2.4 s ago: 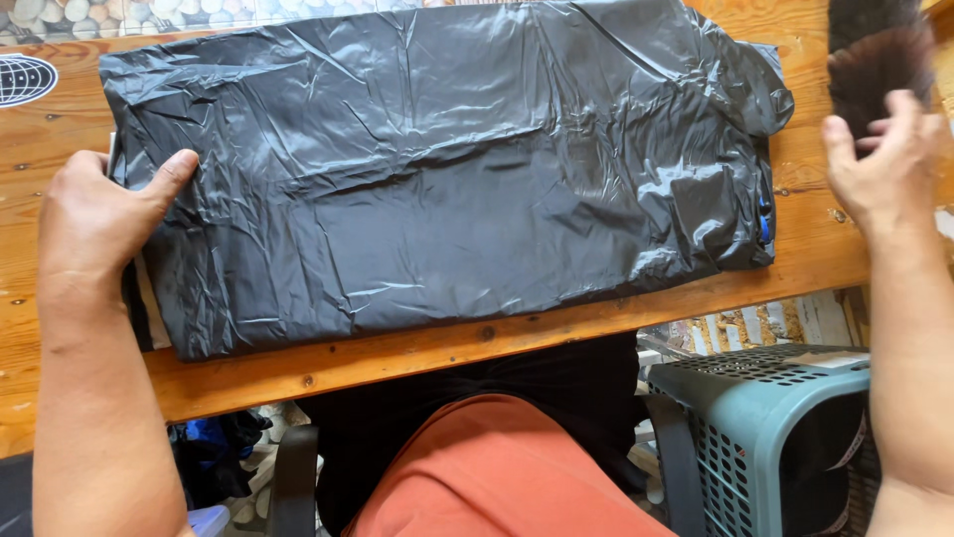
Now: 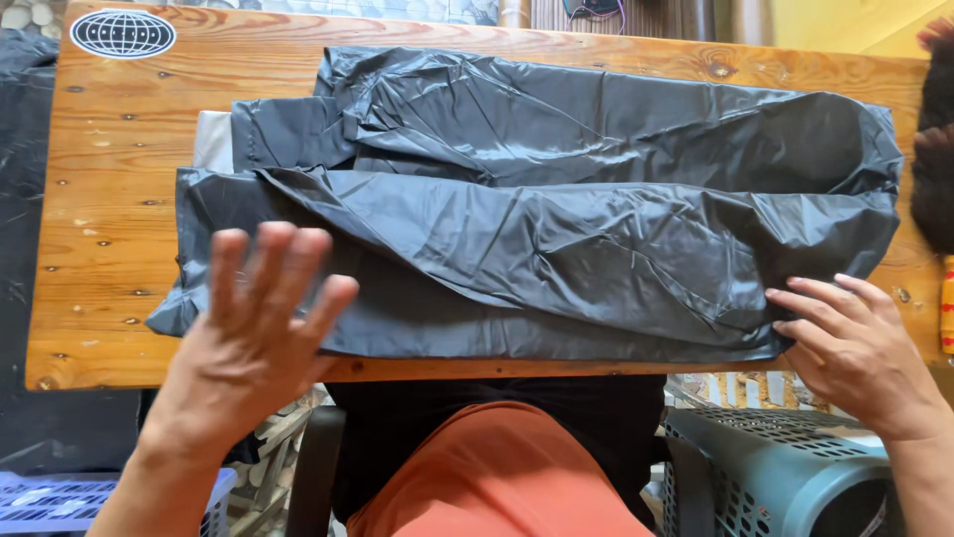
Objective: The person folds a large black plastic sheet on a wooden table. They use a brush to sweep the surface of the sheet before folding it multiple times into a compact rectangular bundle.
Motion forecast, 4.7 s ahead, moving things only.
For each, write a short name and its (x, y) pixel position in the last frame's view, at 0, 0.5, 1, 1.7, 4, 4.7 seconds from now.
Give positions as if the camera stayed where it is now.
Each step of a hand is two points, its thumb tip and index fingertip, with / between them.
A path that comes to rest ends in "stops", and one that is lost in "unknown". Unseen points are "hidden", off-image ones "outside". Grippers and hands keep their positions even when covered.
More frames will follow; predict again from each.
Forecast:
large black plastic sheet with a silver stripe: (544, 209) (528, 210) (489, 217) (489, 230) (542, 187) (543, 206)
dark feather duster with an orange handle: (938, 167) hidden hidden (349, 254) outside hidden
left hand: (323, 347)/(349, 294) (391, 312)/(415, 284) (393, 309)/(415, 282) (391, 312)/(410, 295) (421, 99)/(404, 36) (409, 119)/(382, 68)

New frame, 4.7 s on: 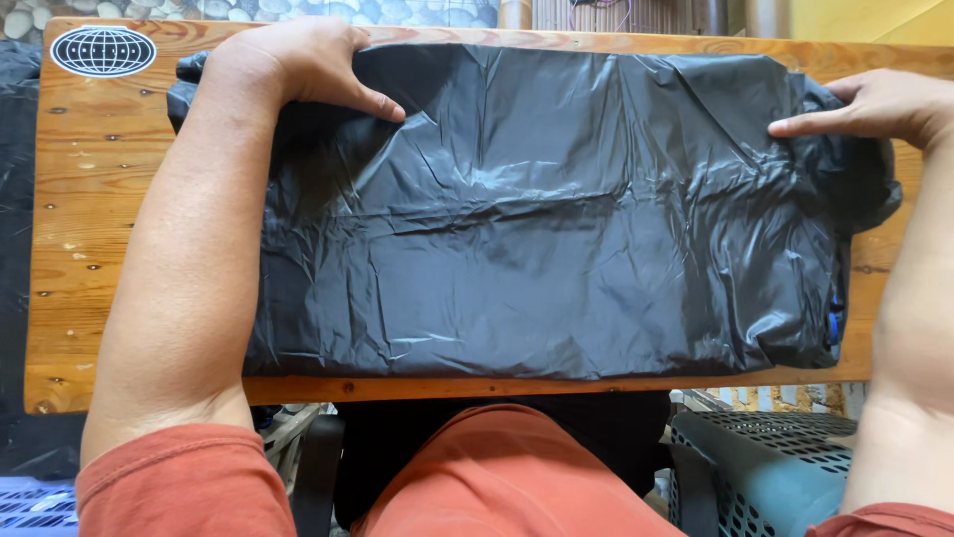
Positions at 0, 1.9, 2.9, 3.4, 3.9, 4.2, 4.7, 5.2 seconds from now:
large black plastic sheet with a silver stripe: (544, 212) (569, 198) (557, 211) stops
dark feather duster with an orange handle: hidden outside (426, 196) (253, 311) (278, 284) (332, 276) (528, 217) (582, 239)
left hand: (402, 128)/(375, 73) (365, 336)/(348, 291) (327, 338)/(313, 322) (244, 411)/(207, 365) (233, 436)/(196, 382) (318, 343)/(301, 320) (282, 355)/(273, 344) (420, 302)/(375, 254)
right hand: (773, 135)/(804, 141) outside (455, 378)/(448, 307) (363, 429)/(337, 383) (429, 428)/(406, 372) (479, 417)/(464, 368) (511, 391)/(505, 343) (641, 384)/(638, 348)

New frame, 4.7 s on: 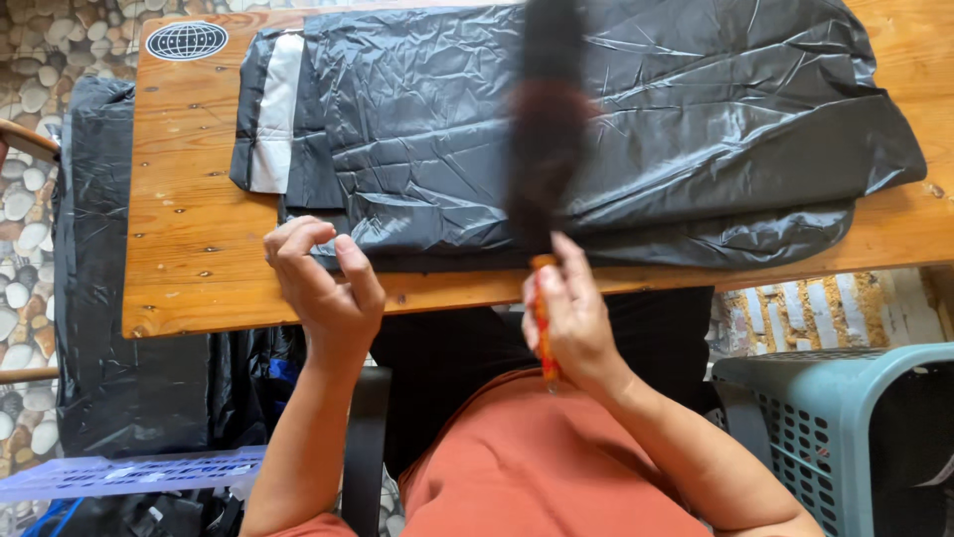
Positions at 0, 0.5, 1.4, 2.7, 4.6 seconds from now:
large black plastic sheet with a silver stripe: (596, 142) (596, 142) (596, 142) (596, 142) (541, 164)
dark feather duster with an orange handle: (549, 122) (599, 160) (666, 174) (447, 150) hidden
left hand: (348, 243)/(341, 232) (459, 212)/(418, 172) (467, 218)/(423, 178) (413, 213)/(410, 205) (304, 127)/(245, 136)
right hand: (547, 291)/(537, 254) (668, 288)/(661, 260) (708, 315)/(710, 284) (519, 280)/(501, 238) unknown

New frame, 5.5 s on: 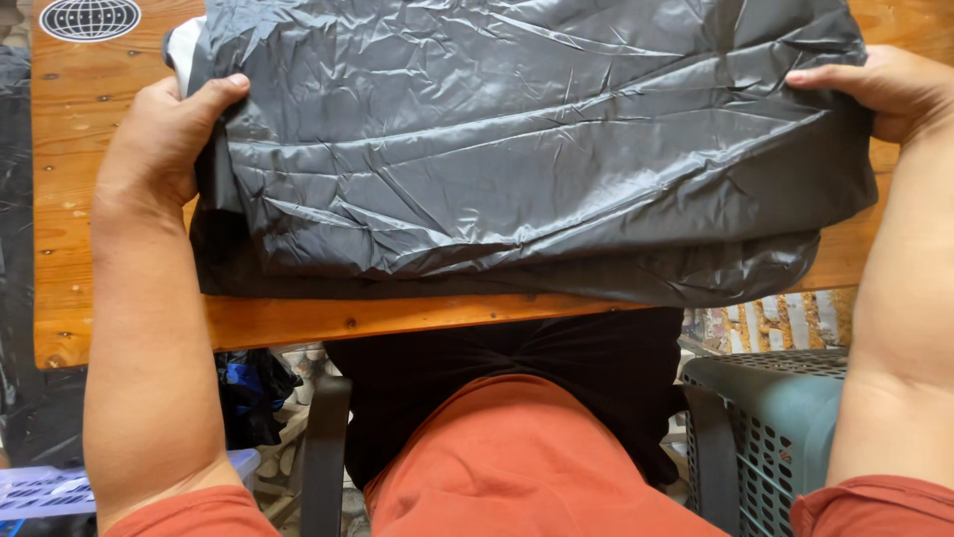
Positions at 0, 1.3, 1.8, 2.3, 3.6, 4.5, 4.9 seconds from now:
large black plastic sheet with a silver stripe: (529, 142) (523, 52) (533, 190) (503, 151) (507, 156) (531, 140) (524, 143)
left hand: (248, 89)/(243, 91) outside (204, 198)/(241, 219) unknown

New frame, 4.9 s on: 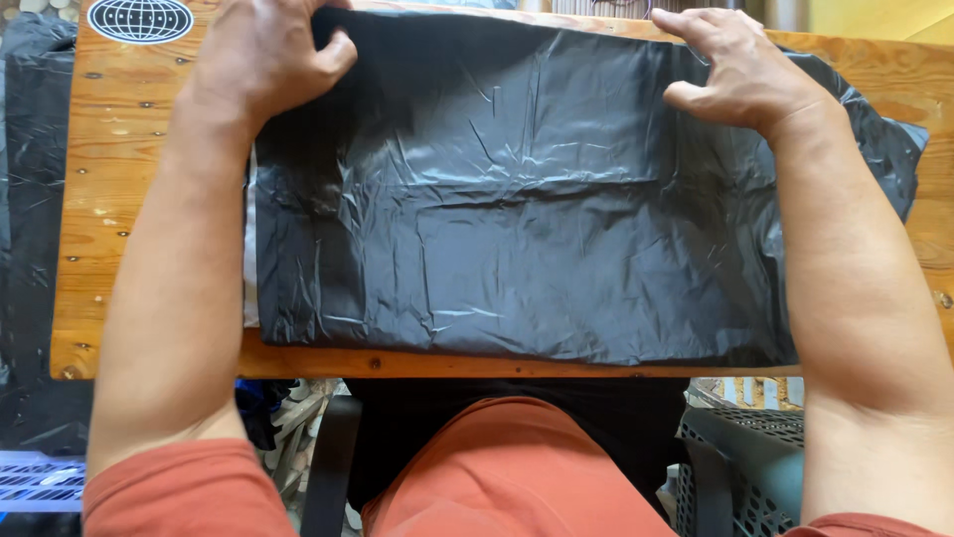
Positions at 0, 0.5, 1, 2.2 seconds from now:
large black plastic sheet with a silver stripe: (559, 191) (556, 209) (570, 230) (564, 261)
left hand: (346, 49)/(343, 18) (333, 340)/(330, 308) (386, 216)/(370, 175) (534, 237)/(539, 244)
right hand: (675, 100)/(659, 23) (740, 268)/(739, 229) (704, 356)/(695, 344) (698, 351)/(684, 349)

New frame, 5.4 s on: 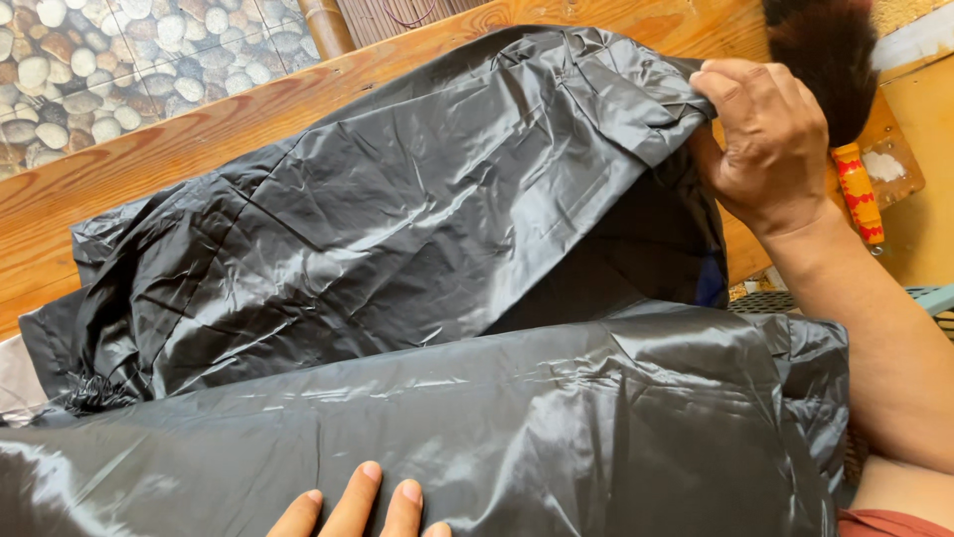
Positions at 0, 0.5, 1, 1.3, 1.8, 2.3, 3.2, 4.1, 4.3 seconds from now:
right hand: (698, 115)/(700, 88) (752, 82)/(687, 91) (702, 138)/(680, 120) (706, 155)/(678, 133) (740, 103)/(704, 93) (711, 117)/(709, 109) (685, 102)/(678, 87) (696, 123)/(665, 117) (656, 149)/(661, 111)

